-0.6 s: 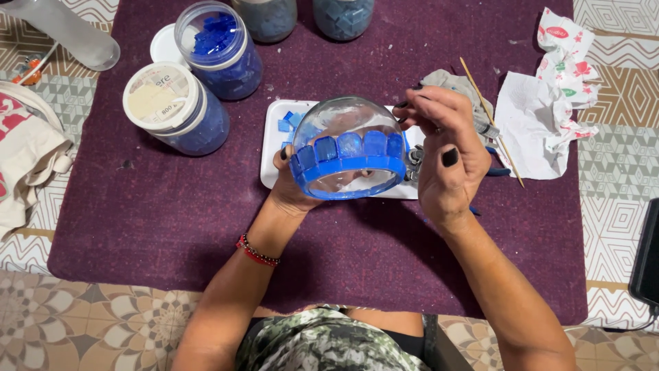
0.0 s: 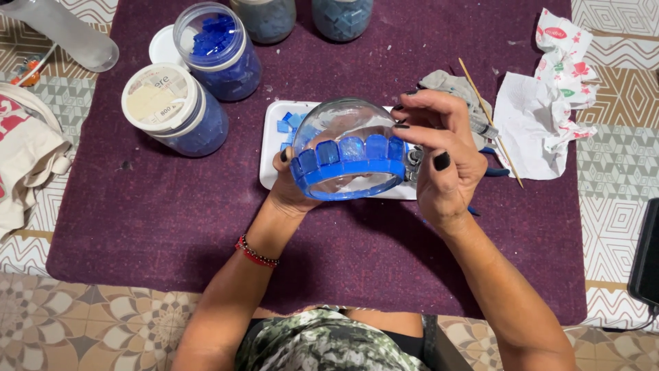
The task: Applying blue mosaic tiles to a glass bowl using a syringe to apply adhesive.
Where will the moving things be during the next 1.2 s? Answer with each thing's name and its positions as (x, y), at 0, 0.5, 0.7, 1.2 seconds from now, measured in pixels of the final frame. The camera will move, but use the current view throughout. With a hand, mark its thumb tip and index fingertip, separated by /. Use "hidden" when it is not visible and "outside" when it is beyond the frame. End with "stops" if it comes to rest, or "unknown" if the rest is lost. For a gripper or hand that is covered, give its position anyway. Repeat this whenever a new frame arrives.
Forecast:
glass bowl with blue mosaic tiles: (348, 149) (347, 81) (352, 61) (378, 33)
left hand: (285, 163)/(360, 109) (325, 116)/(315, 48) (336, 81)/(322, 24) (365, 41)/outside
right hand: (439, 153)/(397, 138) (483, 77)/(473, 55) (441, 83)/(420, 75) (419, 109)/(412, 101)

